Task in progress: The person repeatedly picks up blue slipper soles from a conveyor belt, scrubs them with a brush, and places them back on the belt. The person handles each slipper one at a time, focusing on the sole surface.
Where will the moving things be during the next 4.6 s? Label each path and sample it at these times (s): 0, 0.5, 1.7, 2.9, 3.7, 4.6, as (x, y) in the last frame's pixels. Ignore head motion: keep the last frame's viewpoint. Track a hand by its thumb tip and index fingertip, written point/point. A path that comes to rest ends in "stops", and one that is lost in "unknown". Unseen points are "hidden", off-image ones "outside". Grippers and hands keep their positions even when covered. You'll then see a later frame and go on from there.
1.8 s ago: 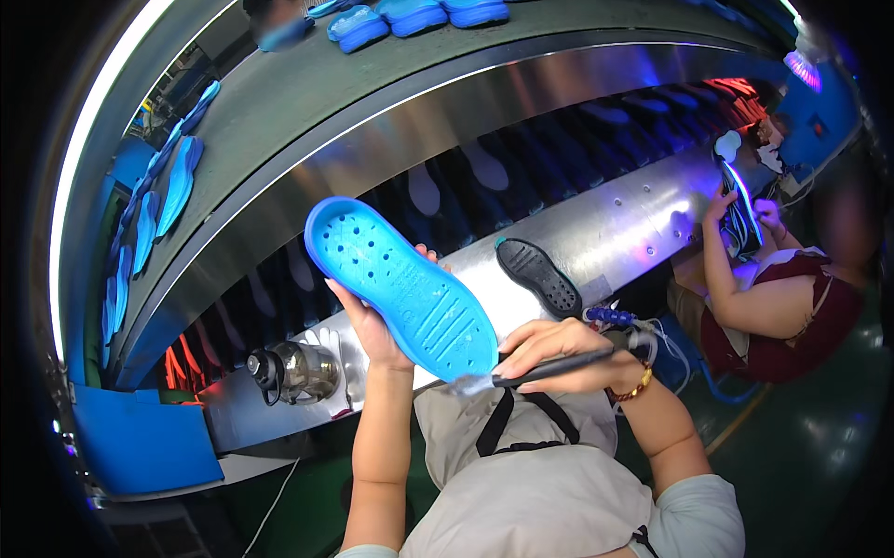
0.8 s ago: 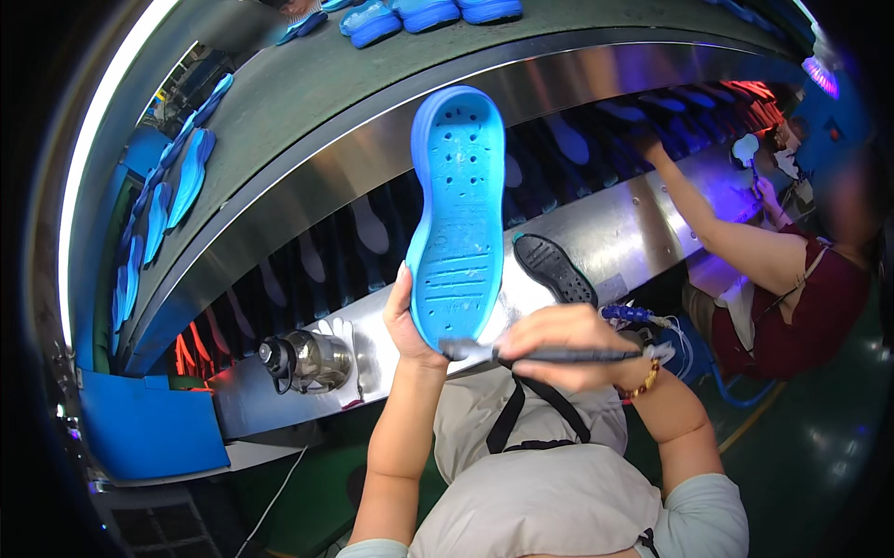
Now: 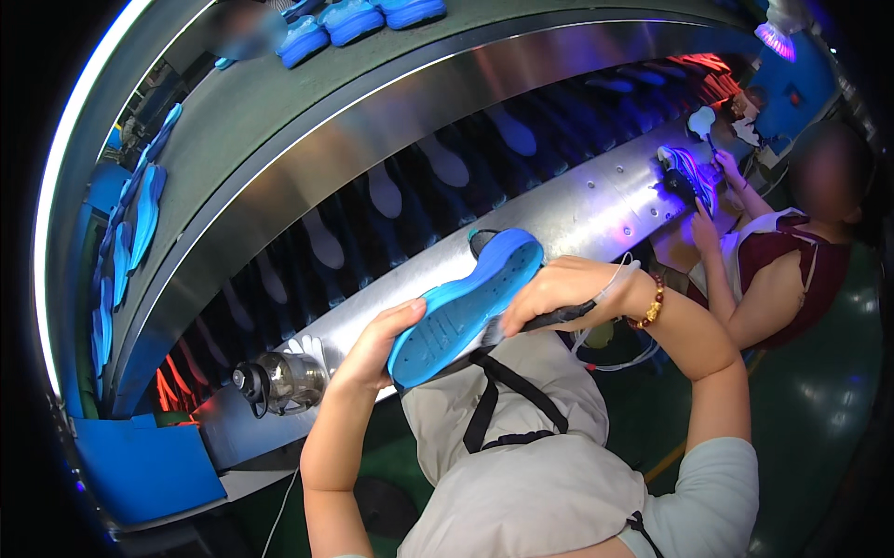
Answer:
black-handled brush: (538, 321) (525, 266) (465, 154) (505, 176) (528, 290) (536, 288)
blue slipper sole: (468, 307) (463, 293) (164, 182) stops
blue slipper sole: (302, 40) (302, 40) (302, 40) (251, 122) (411, 369) (434, 346)
blue slipper sole: (351, 20) (351, 20) (341, 5) outside stops
blue slipper sole: (412, 10) (412, 10) outside outside stops
left hand: (420, 298)/(442, 300) (416, 298)/(452, 288) (424, 28)/(372, 19) (239, 183)/(219, 175) (402, 374)/(415, 360) (394, 347)/(432, 330)
right hand: (534, 339)/(514, 329) (503, 261)/(499, 248) (452, 154)/(469, 90) (489, 170)/(495, 123) (535, 269)/(518, 278) (523, 295)/(519, 279)

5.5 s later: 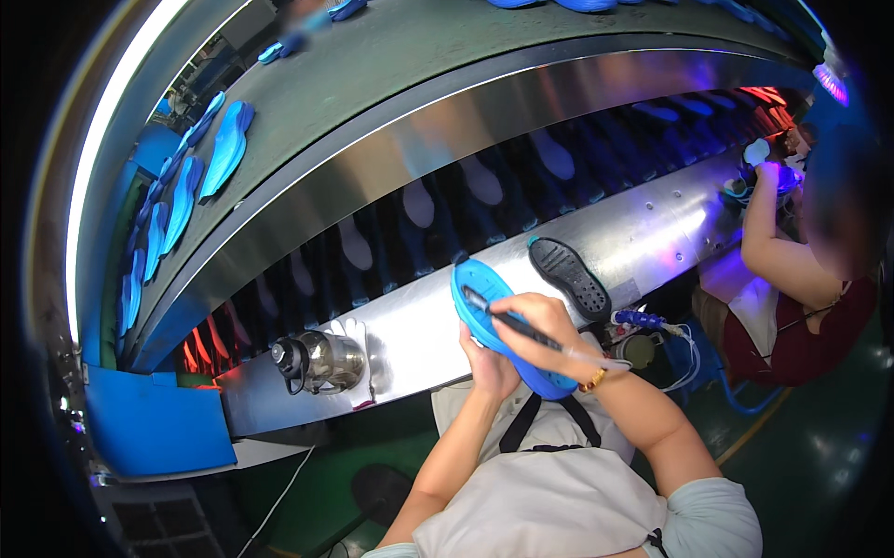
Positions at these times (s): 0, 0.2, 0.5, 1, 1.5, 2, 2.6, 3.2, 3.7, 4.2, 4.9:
black-handled brush: (514, 322) (545, 380) (530, 345) (555, 333) (564, 331) (575, 336) (571, 371) (602, 351) (577, 323) (576, 319) (592, 340)
blue slipper sole: (508, 329) (460, 325) (495, 343) (469, 314) (423, 304) (418, 294) (537, 290) (513, 333) (475, 315) (486, 313) (449, 283)
left hand: (458, 323)/(506, 300) (402, 325)/(462, 299) (428, 328)/(488, 297) (396, 325)/(476, 283) (351, 326)/(424, 264) (342, 319)/(419, 252) (474, 309)/(510, 297) (455, 320)/(491, 324) (408, 296)/(482, 271) (414, 295)/(478, 260) (365, 275)/(442, 229)
right hand: (503, 324)/(499, 311) (534, 393)/(525, 384) (506, 360)/(495, 344) (535, 357)/(520, 339) (550, 350)/(538, 329) (563, 363)/(549, 343) (557, 392)/(542, 381) (591, 371)/(572, 360) (563, 337)/(553, 319) (547, 348)/(541, 336) (579, 367)/(566, 350)

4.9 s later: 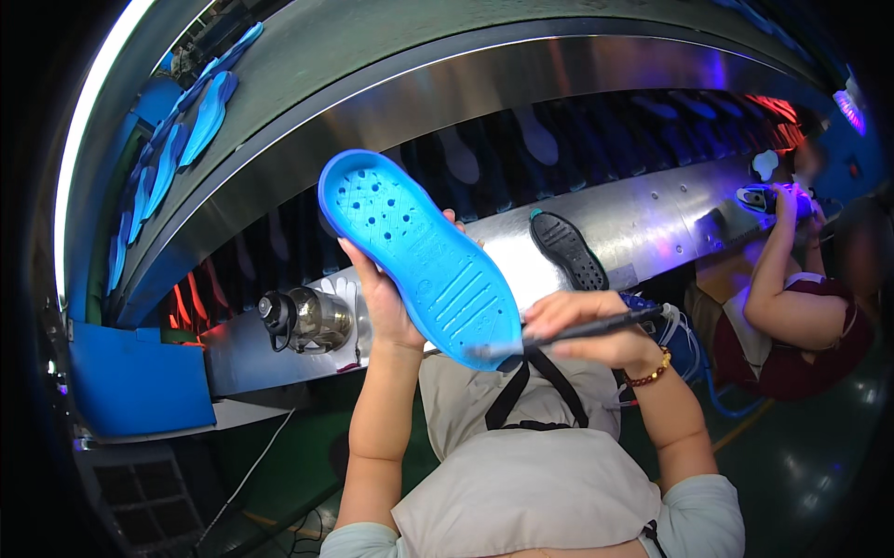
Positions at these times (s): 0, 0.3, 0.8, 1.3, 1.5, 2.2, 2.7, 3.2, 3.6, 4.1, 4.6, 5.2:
black-handled brush: (566, 333) (539, 351) (555, 329) (572, 364) (580, 355) (586, 298) (577, 264) (542, 286) (628, 253) (624, 268) (625, 277) (623, 278)
blue slipper sole: (422, 261) (458, 214) (469, 207) (532, 283) (534, 301) (503, 278) (510, 277) (504, 276) (444, 185) (269, 62) stops
left hand: (340, 246)/(422, 202) (394, 268)/(458, 225) (407, 250)/(458, 218) (478, 260)/(507, 267) (494, 275)/(513, 286) (456, 270)/(494, 269) (472, 280)/(512, 273) (475, 280)/(505, 270) (360, 226)/(414, 190) (344, 10)/(354, 17) outside outside
right hand: (550, 359)/(537, 341) (533, 354)/(522, 332) (538, 335)/(528, 316) (559, 365)/(542, 362) (571, 360)/(555, 356) (579, 311)/(561, 300) (561, 255)/(560, 242) (529, 297)/(531, 266) (671, 249)/(635, 246) (654, 269)/(633, 262) (652, 275)/(630, 270) (646, 278)/(626, 273)

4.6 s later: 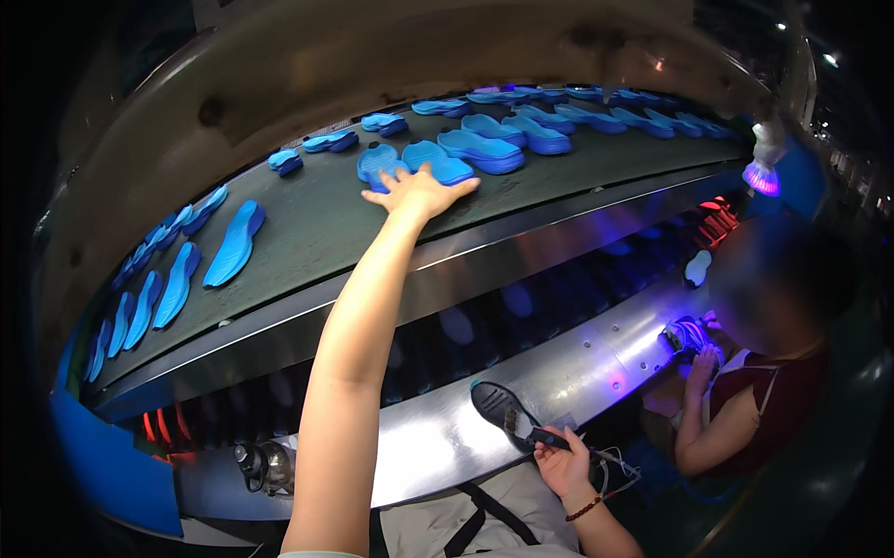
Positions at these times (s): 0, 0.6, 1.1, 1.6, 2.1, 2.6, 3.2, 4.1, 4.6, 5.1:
black-handled brush: (545, 437) (546, 435) (566, 444) (559, 417) (520, 435) (489, 423) (471, 499) (483, 457) (502, 465) (504, 480)
blue slipper sole: (381, 167) (401, 157) (406, 180) (318, 322) (465, 466) (464, 467) (424, 456) (426, 444) (382, 423) (382, 417)
left hand: (473, 187)/(418, 166) (462, 179)/(451, 169) (409, 212)/(397, 200) (301, 415)/(315, 384) (417, 454)/(476, 447) (413, 455)/(478, 447) (376, 451)/(432, 438) (366, 438)/(428, 421) (325, 429)/(388, 396) (319, 421)/(390, 390)
right hand: (571, 429)/(549, 430) (570, 430)/(549, 430) (569, 444)/(560, 434) (561, 417)/(556, 410) (524, 433)/(516, 424) (489, 420)/(483, 414) (465, 504)/(457, 493) (468, 476)/(457, 464) (484, 483)/(471, 468) (489, 495)/(472, 481)

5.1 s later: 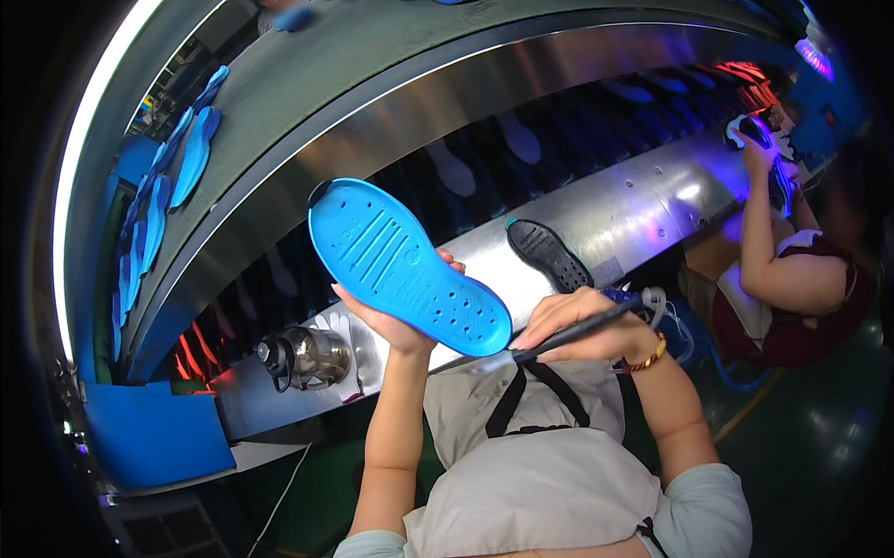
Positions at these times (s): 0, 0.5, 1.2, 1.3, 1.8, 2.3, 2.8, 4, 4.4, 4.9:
black-handled brush: (562, 336) (536, 301) (575, 330) (588, 322) (575, 300) (545, 309) (495, 313) (505, 385) (486, 388) (486, 371)
blue slipper sole: (407, 269) (426, 227) (516, 304) (507, 303) (482, 283) (434, 288) (439, 333) (377, 316) (398, 279) (403, 263)
left hand: (331, 289)/(413, 232) (376, 290)/(444, 238) (474, 288)/(498, 293) (465, 288)/(490, 293) (407, 279)/(447, 279) (350, 280)/(395, 281) (376, 307)/(434, 280) (305, 312)/(367, 263) (357, 328)/(402, 282) (358, 312)/(395, 277)
right hand: (543, 356)/(523, 339) (532, 311)/(515, 296) (566, 352)/(544, 342) (567, 341)/(546, 329) (557, 315)/(536, 304) (524, 337)/(505, 323) (478, 321)/(470, 308) (499, 395)/(479, 381) (477, 390)/(464, 373) (474, 392)/(457, 379)

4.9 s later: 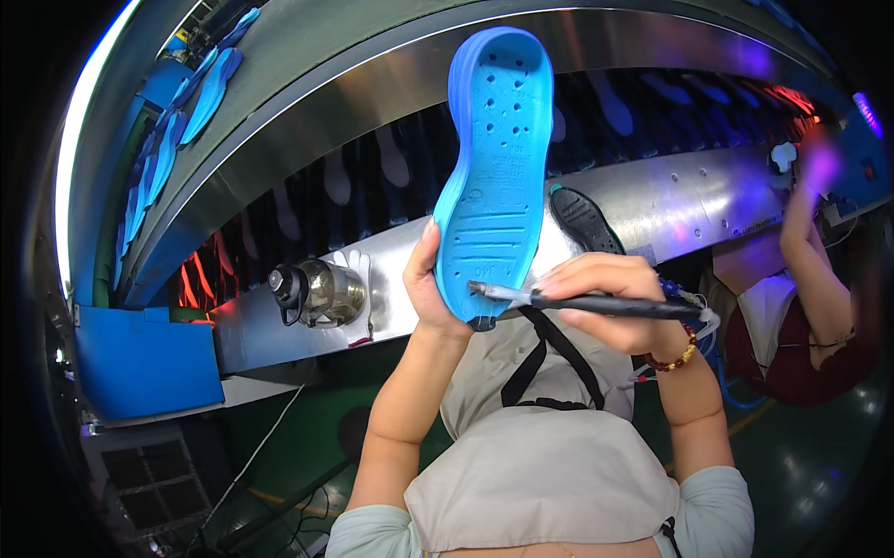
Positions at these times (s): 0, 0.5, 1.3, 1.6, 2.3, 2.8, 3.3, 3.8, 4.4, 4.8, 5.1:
black-handled brush: (580, 303) (590, 354) (626, 295) (588, 259) (614, 292) (630, 258) (609, 264) (622, 252) stops
blue slipper sole: (494, 177) (554, 259) (518, 272) (525, 253) (464, 182) hidden hidden hidden hidden hidden hidden
blue slipper sole: outside outside outside outside outside outside outside (397, 50) (453, 305) (457, 302) (459, 301)
left hand: (431, 221)/(478, 192) (495, 238)/(532, 247) (475, 257)/(503, 263) (470, 255)/(515, 251) (377, 221)/(426, 193) outside outside (346, 152)/(366, 130) (447, 315)/(466, 304) (450, 309)/(470, 302) (452, 307)/(471, 303)
right hand: (559, 328)/(548, 308) (573, 359)/(553, 352) (611, 318)/(588, 298) (580, 261)/(566, 253) (624, 289)/(603, 286) (639, 261)/(629, 246) (611, 270)/(605, 255) (618, 253)/(612, 240) stops

